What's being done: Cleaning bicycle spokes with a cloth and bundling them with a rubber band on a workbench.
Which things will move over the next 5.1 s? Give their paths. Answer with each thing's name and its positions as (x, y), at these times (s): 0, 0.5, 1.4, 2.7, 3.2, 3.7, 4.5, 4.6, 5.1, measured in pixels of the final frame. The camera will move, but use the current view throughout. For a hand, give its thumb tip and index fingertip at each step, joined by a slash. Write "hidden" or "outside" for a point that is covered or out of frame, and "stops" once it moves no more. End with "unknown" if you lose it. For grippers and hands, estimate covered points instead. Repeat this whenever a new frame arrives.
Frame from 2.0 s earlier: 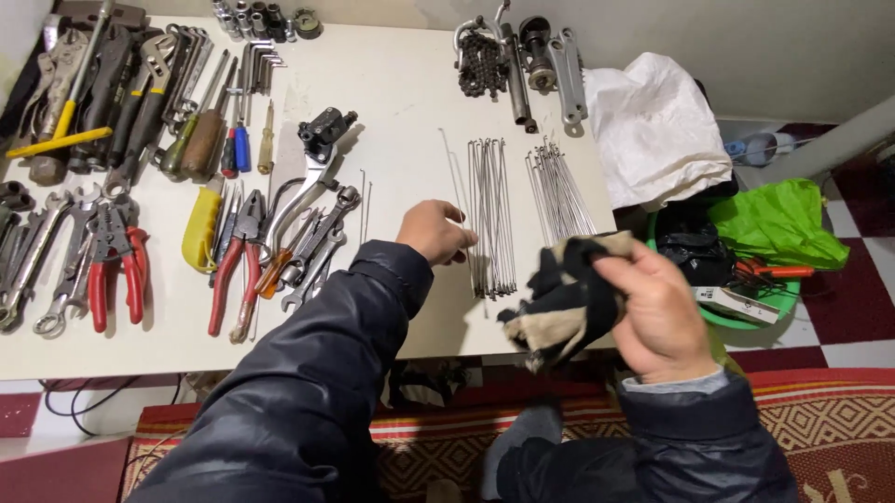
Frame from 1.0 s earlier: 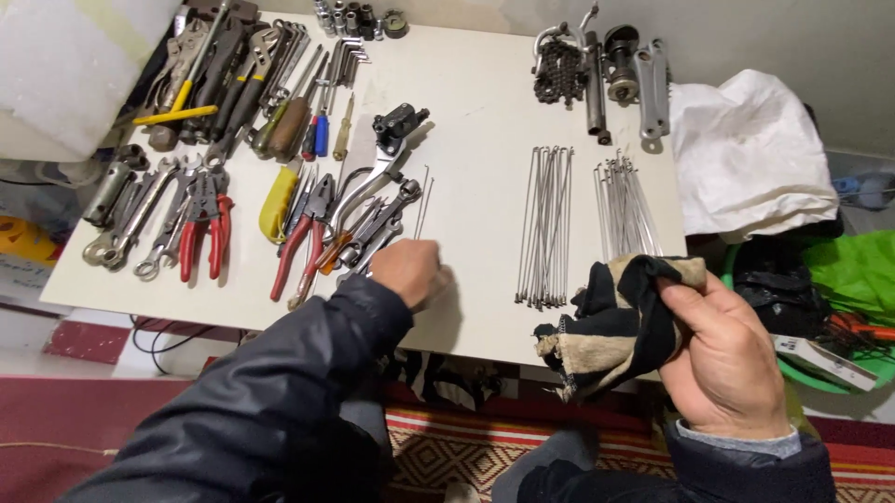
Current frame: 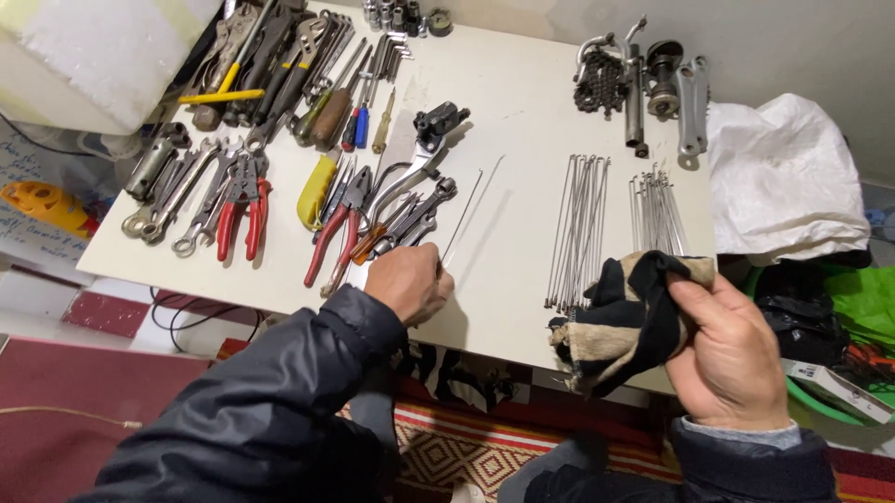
black and beige cloth: (626, 320) (558, 320) (550, 331) (655, 291) (587, 309) (604, 302) (602, 301) (566, 324) (669, 282)
silver bicycle spoke: (470, 219) (623, 238) (618, 241) (634, 281) (630, 249) (622, 271) (629, 262) (626, 249) (634, 281)
left hand: (443, 275)/(430, 278) (542, 307)/(532, 322) (532, 312)/(514, 312) (543, 332)/(545, 340) (549, 322)/(547, 315) (550, 327)/(559, 336) (550, 326)/(551, 319) (545, 320)/(543, 311) (546, 338)/(547, 331)
right hand: (674, 283)/(658, 255) (565, 286)/(553, 273) (565, 293)/(553, 281) (728, 245)/(728, 231) (615, 270)/(610, 256) (640, 271)/(633, 253) (644, 262)/(638, 244) (590, 283)/(584, 262) (728, 238)/(725, 218)

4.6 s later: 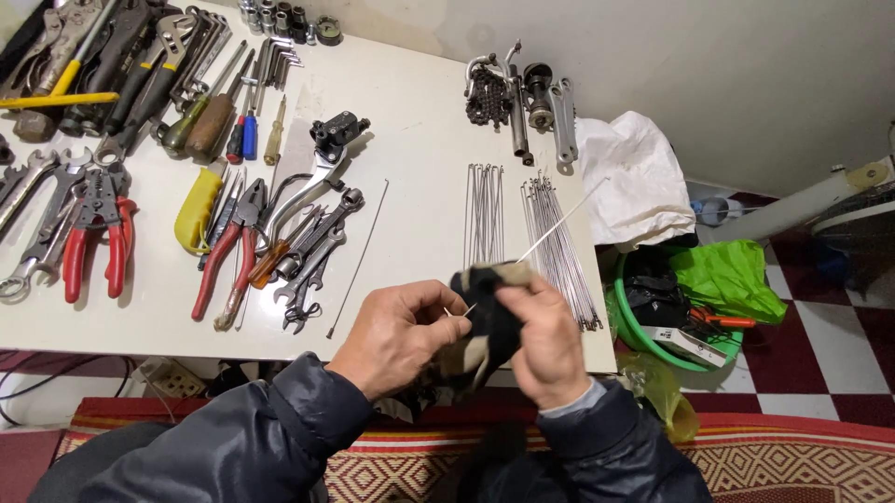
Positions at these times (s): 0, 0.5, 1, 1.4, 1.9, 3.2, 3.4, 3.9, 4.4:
black and beige cloth: (482, 326) (565, 275) (482, 332) (564, 274) (487, 323) (568, 273) (545, 287) (531, 289) (481, 335)
silver bicycle spoke: (531, 250) (541, 278) (532, 251) (540, 279) (533, 245) (538, 273) (548, 264) (541, 264) (542, 233)
left hand: (465, 325)/(462, 316) (467, 342)/(468, 335) (463, 318)/(465, 311) (464, 335)/(472, 340) (460, 333)/(466, 327) (461, 336)/(458, 331) (463, 333)/(457, 327) (464, 336)/(458, 329) (473, 324)/(463, 319)
right hand: (501, 284)/(493, 265) (607, 233)/(603, 216) (499, 292)/(494, 280) (603, 232)/(602, 218) (497, 285)/(492, 277) (604, 227)/(603, 215) (578, 238)/(576, 230) (569, 241)/(563, 229) (488, 294)/(485, 290)

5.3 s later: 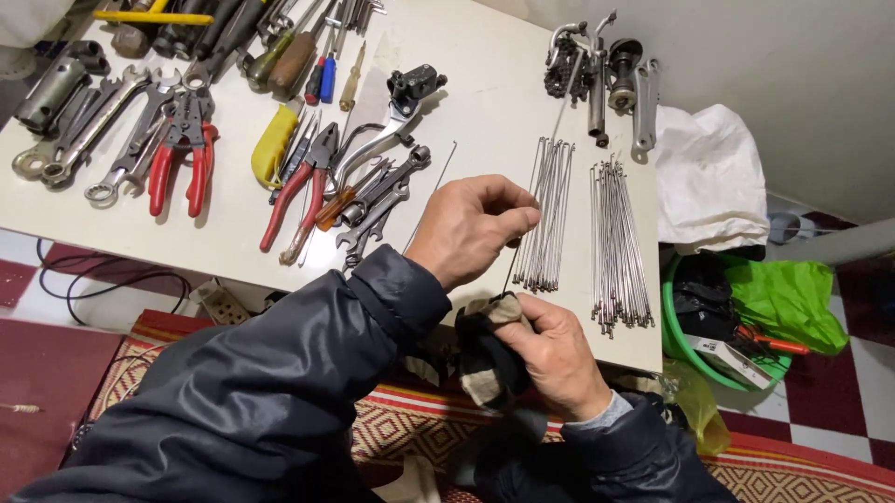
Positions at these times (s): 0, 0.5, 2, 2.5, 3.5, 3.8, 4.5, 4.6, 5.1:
black and beige cloth: (489, 349) (511, 330) (525, 321) (520, 327) (515, 328) (531, 316) (602, 280) (624, 276) (626, 281)
silver bicycle spoke: (540, 182) (522, 174) (472, 166) (478, 164) (512, 154) (507, 137) (606, 274) (616, 278) (619, 281)
left hand: (535, 212)/(534, 214) (530, 208)/(523, 203) (487, 177)/(480, 177) (493, 181)/(490, 175) (526, 242)/(541, 221) (515, 222)/(534, 201) (537, 330)/(548, 338) (534, 342)/(537, 345) (543, 334)/(544, 331)
right hand: (492, 316)/(485, 327) (499, 290)/(501, 302) (544, 287)/(531, 284) (543, 293)/(536, 290) (529, 296)/(521, 296) (557, 282)/(538, 266) (651, 246)/(651, 232) (679, 241)/(680, 231) (681, 241)/(683, 230)

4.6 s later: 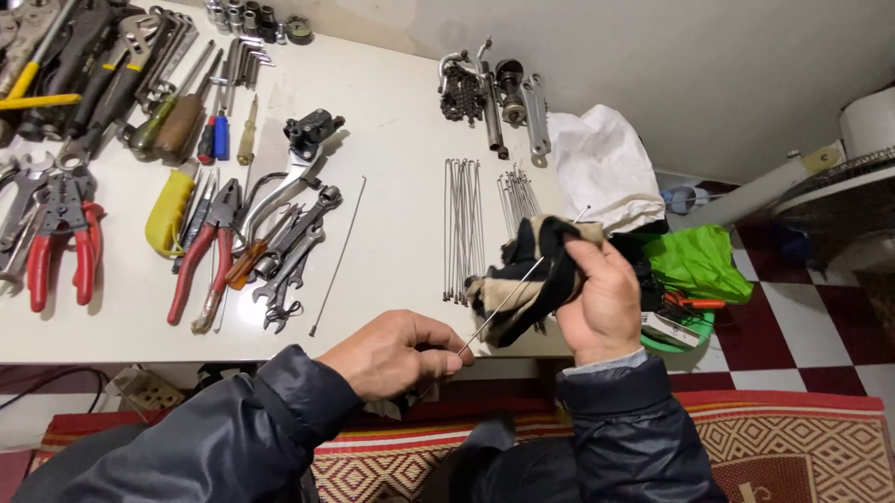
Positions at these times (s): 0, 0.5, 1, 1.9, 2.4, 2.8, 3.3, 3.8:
black and beige cloth: (531, 279) (533, 284) (510, 308) (583, 301) (554, 311) (529, 308) (519, 312) (457, 329)
silver bicycle spoke: (519, 285) (522, 287) (493, 285) (449, 230) (441, 231) hidden hidden hidden
silver bicycle spoke: (338, 256) (338, 256) (338, 256) (338, 256) (338, 256) (339, 249) (341, 250) (486, 221)
left hand: (458, 361)/(464, 363) (467, 352)/(469, 348) (467, 343)/(463, 334) (446, 261)/(442, 258) (360, 273)/(339, 274) (318, 290)/(313, 297) (334, 278)/(334, 285) (430, 288)/(437, 288)
right hand: (569, 239)/(569, 229) (570, 239)/(569, 229) (526, 267)/(525, 254) (613, 271)/(606, 248) (588, 274)/(572, 258) (559, 266)/(543, 249) (551, 272)/(536, 255) (461, 292)/(453, 278)

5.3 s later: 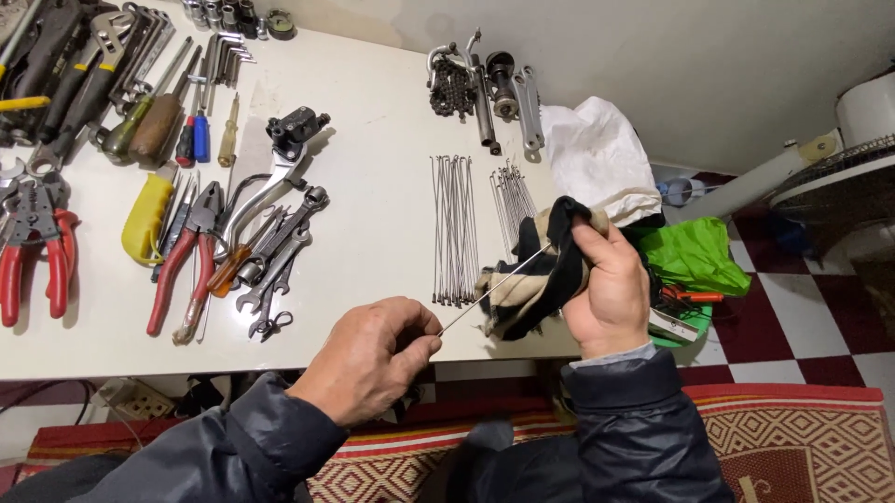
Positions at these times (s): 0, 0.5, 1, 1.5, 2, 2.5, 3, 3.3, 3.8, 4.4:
black and beige cloth: (541, 270) (482, 320) (522, 284) (498, 304) (494, 306) (554, 266) (466, 336) (553, 266) (484, 311) (510, 281)
silver bicycle spoke: (509, 277) (507, 249) (514, 274) (507, 266) (517, 248) (520, 283) (504, 248) (523, 278) (538, 229) (466, 306)
left hand: (433, 340)/(433, 343) (438, 327)/(434, 334) (451, 337)/(447, 343) (447, 325)/(447, 321) (454, 325)/(455, 322) (455, 352)/(460, 352) (448, 325)/(443, 321) (456, 348)/(455, 344) (437, 290)/(435, 278) (452, 324)/(461, 325)
right hand: (577, 229)/(575, 212) (494, 281)/(486, 262) (556, 245)/(558, 228) (523, 261)/(521, 244) (507, 273)/(502, 253) (590, 225)/(587, 203) (479, 292)/(475, 277) (596, 222)/(593, 203) (484, 272)/(480, 254) (527, 277)/(507, 257)

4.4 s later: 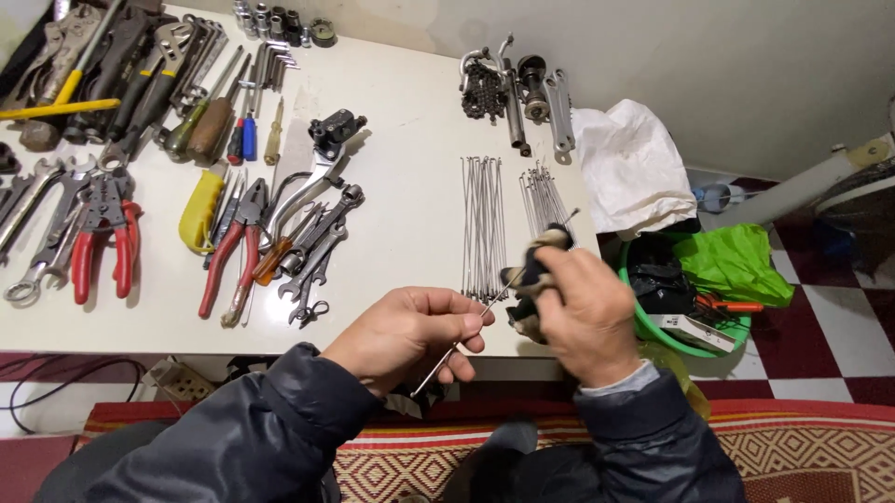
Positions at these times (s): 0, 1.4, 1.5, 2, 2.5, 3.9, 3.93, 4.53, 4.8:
black and beige cloth: (537, 282) (515, 299) (541, 286) (494, 315) (546, 276) (571, 278) (570, 278) (560, 286) (580, 290)
silver bicycle spoke: (494, 302) (528, 268) (530, 281) (529, 237) (542, 270) (547, 289) (546, 289) (544, 287) (539, 280)
left hand: (479, 322)/(487, 323) (479, 323)/(492, 320) (478, 339)/(488, 339) (476, 313)/(486, 317) (476, 337)/(491, 336) (483, 348)/(484, 348) (482, 347)/(481, 347) (485, 348)/(490, 353) (470, 336)/(476, 336)
right hand: (553, 278)/(534, 258) (537, 249)/(540, 238) (576, 231)/(579, 220) (499, 278)/(497, 280) (582, 227)/(578, 224) (620, 228)/(619, 214) (618, 228)/(619, 219) (619, 234)/(616, 218) (619, 233)/(619, 232)

